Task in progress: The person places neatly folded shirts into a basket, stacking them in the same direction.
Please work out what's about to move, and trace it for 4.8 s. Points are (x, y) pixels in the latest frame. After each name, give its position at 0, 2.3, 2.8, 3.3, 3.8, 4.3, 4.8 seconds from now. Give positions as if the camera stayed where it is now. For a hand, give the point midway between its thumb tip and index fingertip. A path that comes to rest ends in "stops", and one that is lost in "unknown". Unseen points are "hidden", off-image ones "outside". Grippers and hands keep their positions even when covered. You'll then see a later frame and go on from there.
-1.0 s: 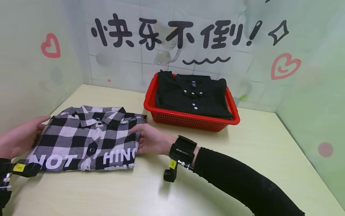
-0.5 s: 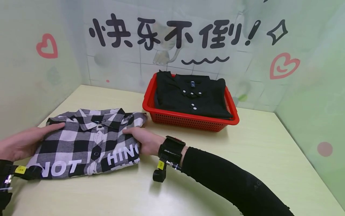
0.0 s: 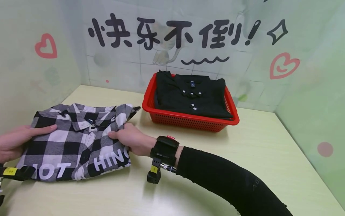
black and white plaid shirt: (81, 142) (104, 114) (104, 113) (125, 104) (149, 96) (176, 88) (184, 91)
right hand: (111, 133) (145, 107) (145, 108) (163, 105) (181, 99) (202, 91) (208, 90)

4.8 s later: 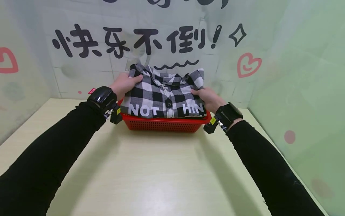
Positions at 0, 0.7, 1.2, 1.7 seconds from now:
left hand: (139, 79) (138, 91) (135, 93) (136, 95)
right hand: (190, 92) (190, 98) (192, 99) (192, 101)

